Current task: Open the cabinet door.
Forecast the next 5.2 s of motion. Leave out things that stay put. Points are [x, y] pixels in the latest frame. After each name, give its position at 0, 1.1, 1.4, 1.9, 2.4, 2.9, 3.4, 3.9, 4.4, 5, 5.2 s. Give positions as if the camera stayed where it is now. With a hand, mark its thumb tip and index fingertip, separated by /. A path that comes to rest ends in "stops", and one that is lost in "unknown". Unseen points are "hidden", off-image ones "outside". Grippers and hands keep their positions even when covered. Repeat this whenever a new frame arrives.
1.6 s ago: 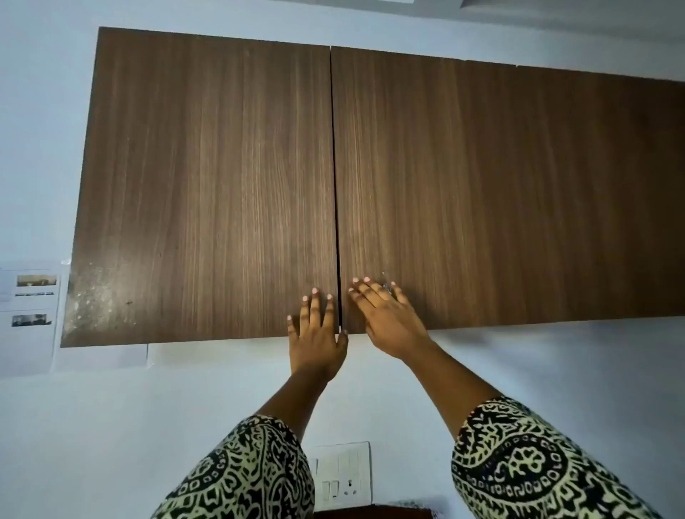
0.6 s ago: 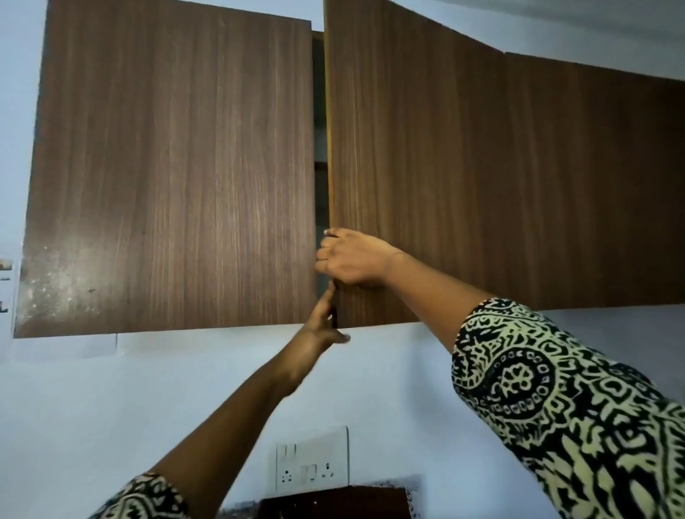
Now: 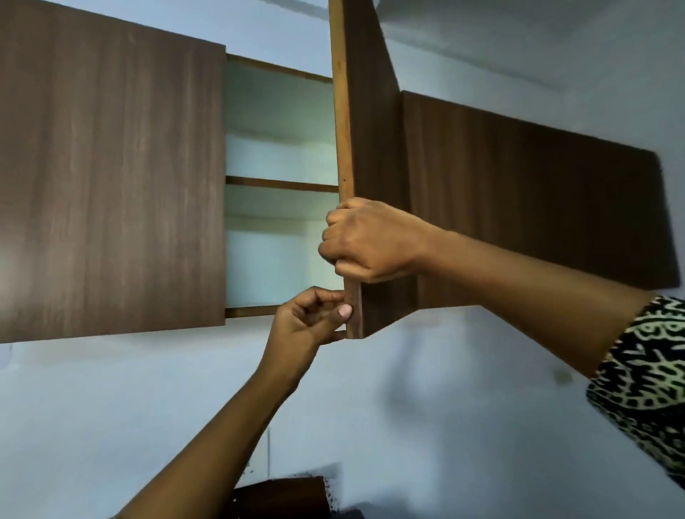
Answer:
wooden cabinet door with white inner face: [377, 166] [494, 159] [460, 183] stops
wooden cabinet door with white inner face: [107, 177] [107, 177] [107, 177] [107, 177] [75, 180] [72, 149] outside outside outside outside outside
left hand: [345, 309]/[347, 302] [654, 371]/[631, 292] [541, 330]/[545, 299] [254, 269]/[266, 263] [219, 274]/[228, 274] [220, 260]/[216, 266] [50, 195]/[36, 205] outside outside outside outside
right hand: [334, 254]/[349, 256] [665, 282]/[611, 262] [555, 252]/[534, 247] [295, 297]/[285, 294] [237, 302]/[224, 289] [206, 281]/[198, 287] outside unknown

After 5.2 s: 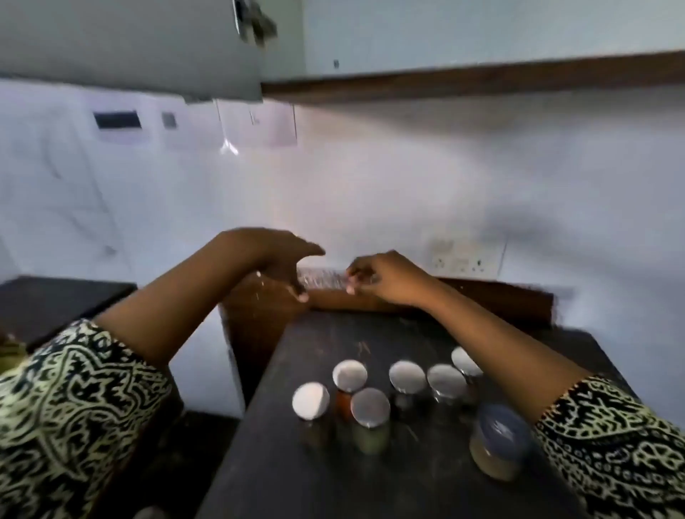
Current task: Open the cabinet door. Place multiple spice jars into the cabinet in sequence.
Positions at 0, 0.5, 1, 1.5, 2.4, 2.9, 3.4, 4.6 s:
cinnamon jar with steel lid: [312, 417] [312, 417] [320, 418] [373, 327] [536, 202] [576, 165] [583, 162] [551, 63]
left hand: [307, 301]/[325, 248] [332, 426]/[332, 375] [314, 427]/[317, 385] [365, 322]/[374, 294] [548, 197]/[516, 175] [553, 161]/[544, 157] [571, 164]/[552, 150] [538, 104]/[511, 41]
right hand: [349, 295]/[349, 281] [354, 416]/[351, 407] [331, 415]/[321, 386] [373, 331]/[366, 298] [512, 218]/[548, 174] [569, 197]/[567, 171] [598, 189]/[590, 162] [548, 95]/[553, 61]

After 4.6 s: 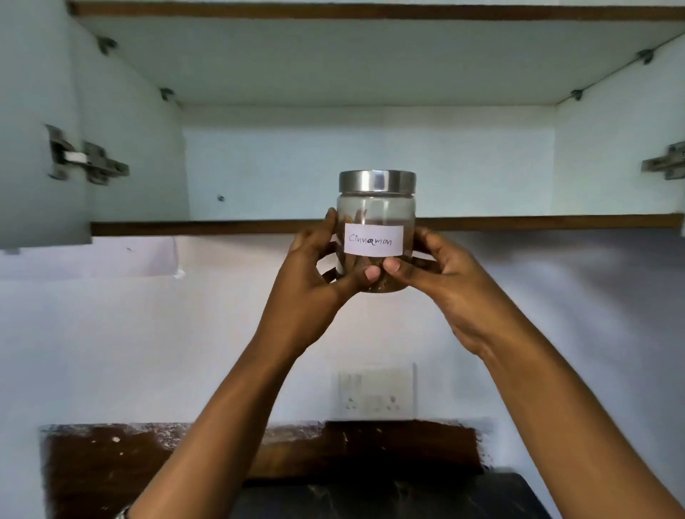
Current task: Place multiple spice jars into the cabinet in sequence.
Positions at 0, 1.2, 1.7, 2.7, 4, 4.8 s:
cinnamon jar with steel lid: [376, 230] [165, 188] stops
red chilli powder jar with steel lid: outside outside outside outside [419, 382] [528, 328]
left hand: [375, 266]/[343, 202] [159, 196]/[157, 194] [161, 310]/[168, 293] outside [396, 346]/[376, 301] [522, 329]/[487, 312]
right hand: [381, 260]/[387, 222] [173, 206]/[185, 203] [184, 324]/[185, 297] outside [410, 394]/[412, 310] [490, 355]/[514, 287]

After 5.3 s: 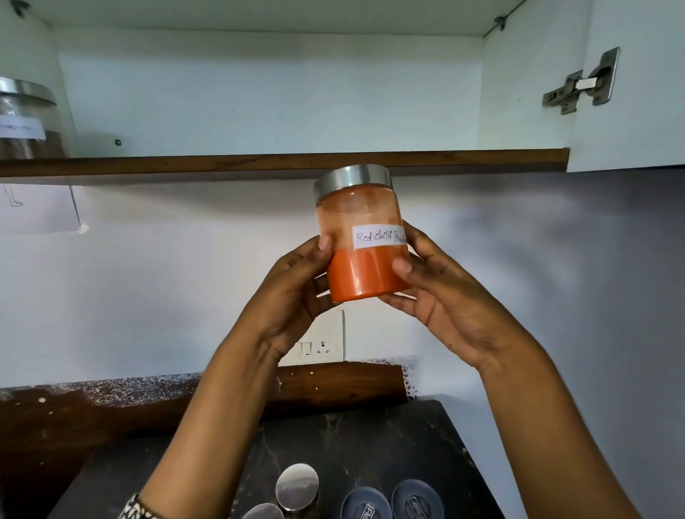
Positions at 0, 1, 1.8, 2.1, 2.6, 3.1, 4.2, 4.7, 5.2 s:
red chilli powder jar with steel lid: [362, 234] [152, 68] [87, 119] [90, 125] stops
fennel jar with steel lid: outside outside outside outside outside outside outside [183, 315] [230, 176]
left hand: [342, 243]/[359, 237] [158, 108]/[157, 81] [80, 136]/[75, 129] [84, 143]/[73, 137] [50, 123]/[45, 98] [107, 339]/[108, 316] outside/[162, 469] [166, 290]/[189, 249] [190, 130]/[212, 111]
right hand: [391, 272]/[385, 221] [168, 125]/[182, 78] [83, 150]/[115, 132] [84, 153]/[116, 137] [68, 146]/[102, 114] [104, 364]/[114, 342] outside/[172, 477] [171, 302]/[185, 265] [185, 191]/[226, 124]

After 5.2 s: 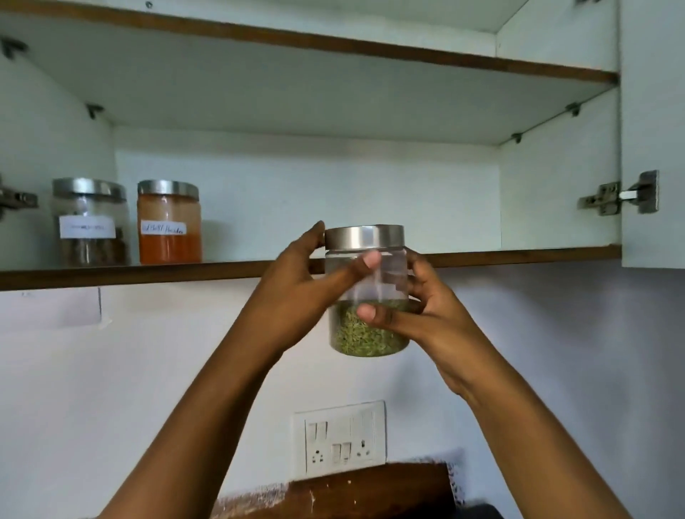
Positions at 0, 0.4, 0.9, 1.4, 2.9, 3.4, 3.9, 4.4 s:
fennel jar with steel lid: [367, 290] [411, 245] [424, 210] [411, 182] [240, 221] stops
left hand: [378, 260]/[343, 225] [423, 238]/[402, 229] [420, 223]/[415, 218] [367, 192]/[373, 190] [240, 249]/[215, 241] [250, 261]/[236, 231] outside/[268, 512] outside
right hand: [358, 318]/[378, 243] [408, 297]/[410, 221] [447, 249]/[436, 199] [422, 207]/[437, 162] [241, 246]/[252, 242] [278, 239]/[276, 225] outside outside

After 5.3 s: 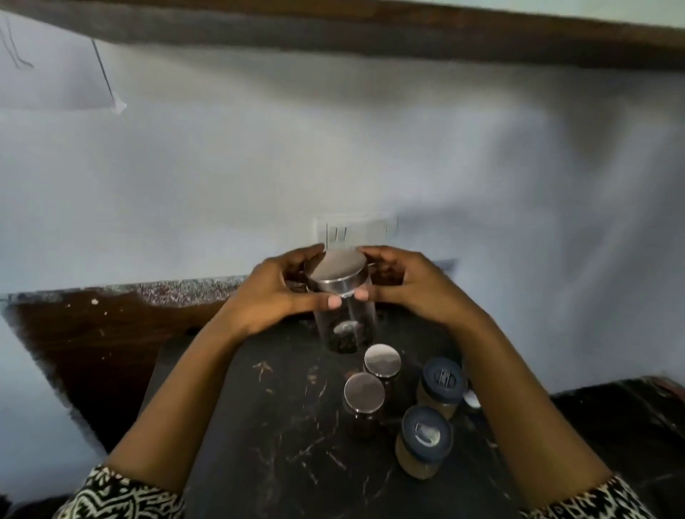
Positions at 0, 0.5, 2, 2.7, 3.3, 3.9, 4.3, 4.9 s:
black pepper jar with steel lid: [342, 301] [429, 47] outside outside outside outside outside outside
left hand: [344, 307]/[328, 244] [430, 48]/[410, 21] outside [560, 31]/outside outside outside outside [383, 163]/[376, 135]
right hand: [354, 297]/[351, 248] [454, 76]/[444, 22] [519, 35]/outside outside outside outside outside [404, 166]/[407, 143]

